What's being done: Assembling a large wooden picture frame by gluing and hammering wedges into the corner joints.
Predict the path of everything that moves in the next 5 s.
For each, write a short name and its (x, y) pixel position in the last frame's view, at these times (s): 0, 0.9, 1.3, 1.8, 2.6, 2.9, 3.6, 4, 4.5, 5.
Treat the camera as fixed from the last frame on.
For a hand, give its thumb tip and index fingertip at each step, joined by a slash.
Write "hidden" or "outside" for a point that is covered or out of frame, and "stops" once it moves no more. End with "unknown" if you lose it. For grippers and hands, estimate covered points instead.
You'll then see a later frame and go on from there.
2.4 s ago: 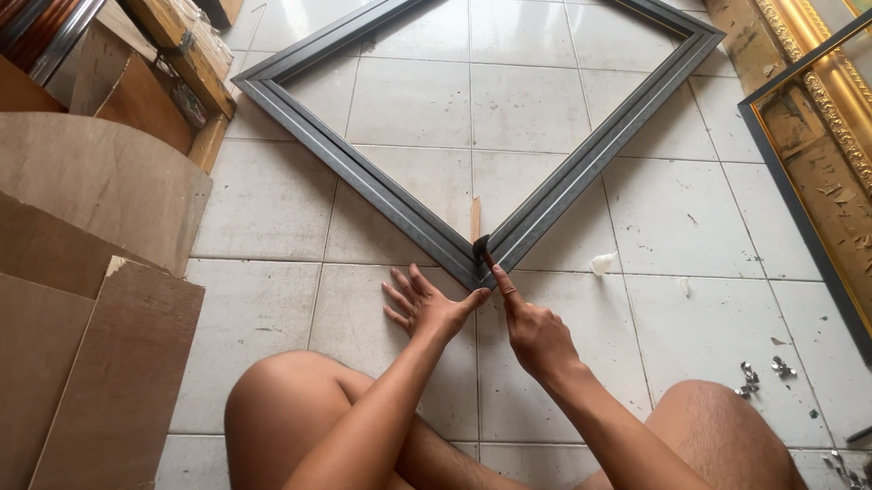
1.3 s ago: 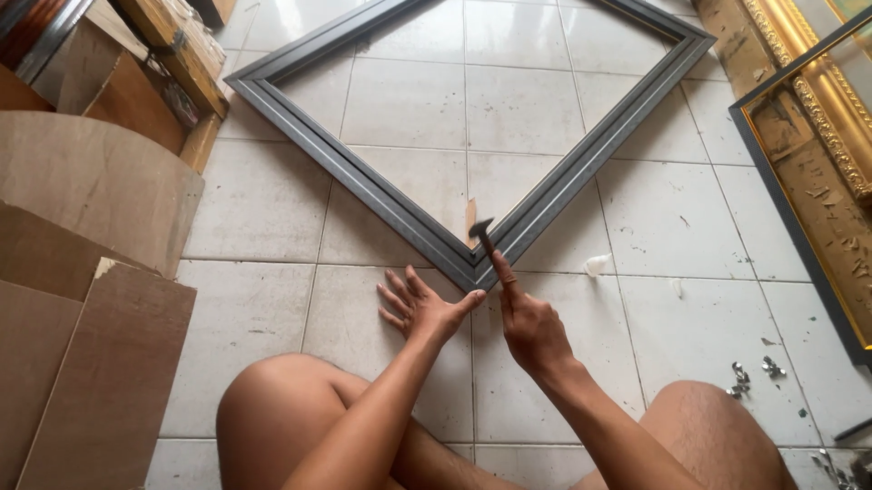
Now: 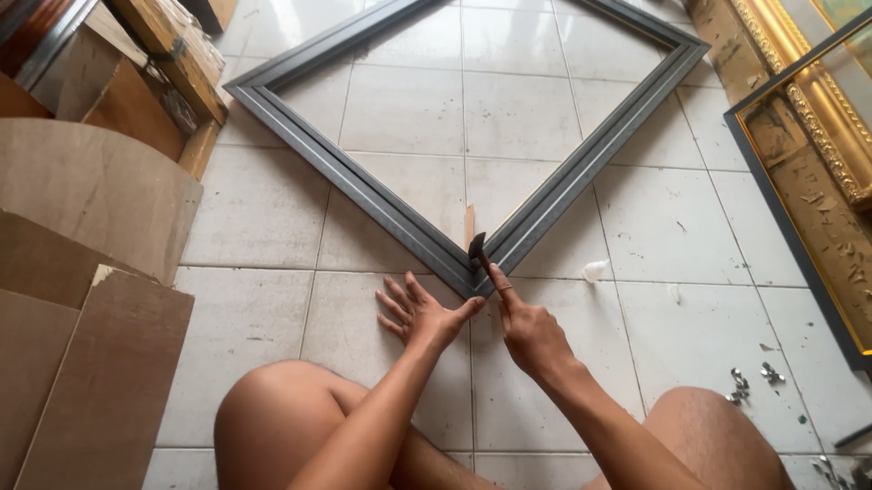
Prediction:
large grey picture frame: (466, 106) (460, 101) (454, 97) (447, 92) (454, 96) (447, 87) (440, 84) (435, 79) (442, 74) (448, 71)
wooden-handled hammer: (497, 282) (550, 328) (544, 338) stops
small wooden block: (470, 229) (470, 229) (470, 229) (469, 230) (582, 346) stops
left hand: (483, 302)/(410, 273) (433, 245)/(411, 263) (423, 231)/(421, 259) (426, 230)/(421, 258) (424, 230)/(412, 256) (414, 218)/(405, 245) (390, 199)/(373, 206) (377, 193)/(354, 175) (363, 185)/(342, 162) (327, 183)/(314, 164)
right hand: (503, 302)/(492, 260) (533, 313)/(540, 328) (493, 235)/(493, 238) (462, 204)/(463, 199) (533, 292)/(544, 279) (545, 201)/(535, 220) (560, 143)/(551, 164) (574, 120)/(569, 136) (582, 139)/(583, 134) (563, 144)/(569, 140)

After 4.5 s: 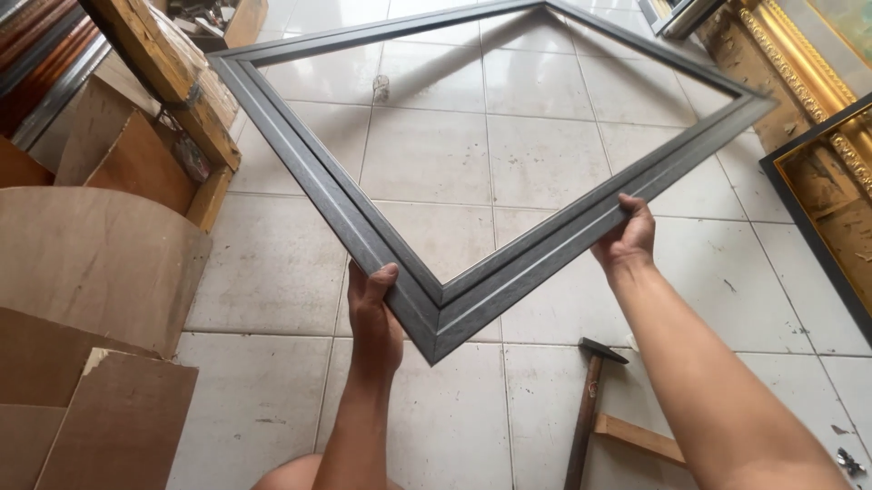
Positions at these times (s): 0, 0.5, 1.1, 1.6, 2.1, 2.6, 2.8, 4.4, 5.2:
large grey picture frame: (477, 136) (486, 136) (482, 131) (478, 147) (463, 151) (458, 138) (462, 137) (605, 70) (513, 120)
left hand: (394, 263)/(368, 233) (351, 255)/(334, 228) (271, 231)/(284, 223) (462, 287)/(469, 259) (406, 257)/(422, 261) (388, 226)/(400, 239) (395, 229)/(396, 240) (410, 115)/(409, 119) (492, 215)/(444, 217)
right hand: (618, 197)/(616, 189) (601, 204)/(606, 200) (554, 210)/(563, 211) (535, 244)/(512, 259) (710, 167)/(715, 179) (726, 195)/(777, 181) (729, 193)/(775, 194) outside (656, 267)/(637, 285)

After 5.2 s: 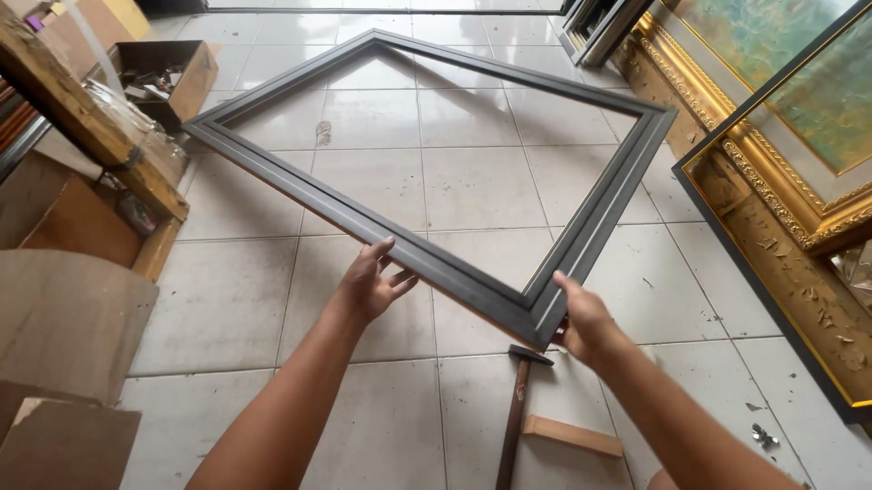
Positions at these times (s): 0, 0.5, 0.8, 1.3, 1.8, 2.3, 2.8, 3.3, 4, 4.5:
large grey picture frame: (439, 150) (433, 172) (422, 174) (416, 183) (415, 183) (418, 191) (423, 187) stops
small metal wedges: (730, 453) (730, 453) (730, 453) (730, 453) (730, 453) (730, 453) (730, 453) (730, 453) (730, 453) (747, 461)
left hand: (398, 235)/(367, 241) (389, 277)/(356, 267) (366, 268)/(337, 264) (364, 321)/(356, 321) (396, 365)/(384, 364) (417, 402)/(414, 406) (430, 424)/(422, 436) (700, 447)/(700, 437) (702, 456)/(703, 445) (702, 457)/(700, 454)
right hand: (555, 268)/(551, 287) (530, 331)/(525, 337) (496, 340)/(492, 348) (466, 346)/(474, 367) (463, 352)/(470, 377) (442, 410)/(455, 417) (551, 425)/(536, 409) (769, 447)/(763, 436) (761, 468)/(753, 458) (750, 478)/(750, 469)

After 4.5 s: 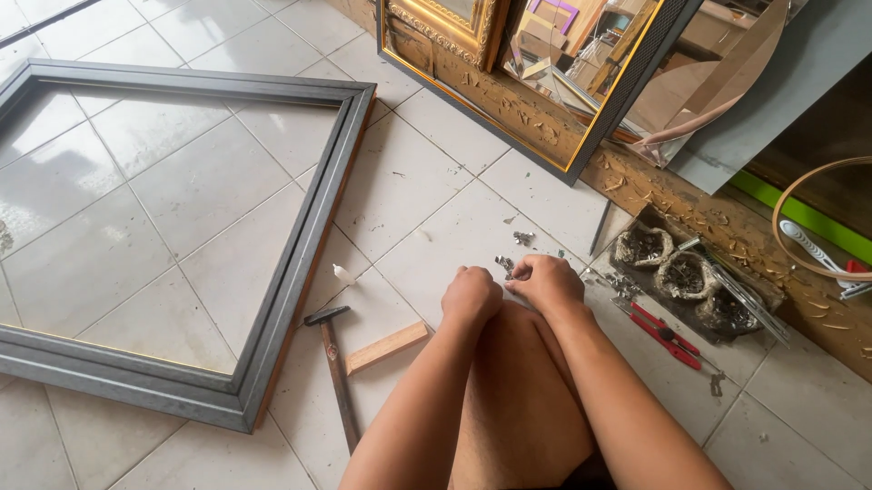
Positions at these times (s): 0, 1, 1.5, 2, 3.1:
small metal wedges: (510, 275) (294, 379) (282, 415) (280, 410) (212, 411)
left hand: (485, 294)/(488, 290) (264, 404)/(267, 392) (218, 447)/(220, 471) (228, 437)/(230, 445) (228, 438)/(227, 445)
right hand: (513, 287)/(514, 279) (297, 383)/(295, 379) (287, 380)/(284, 371) (281, 408)/(293, 403) (221, 407)/(208, 406)

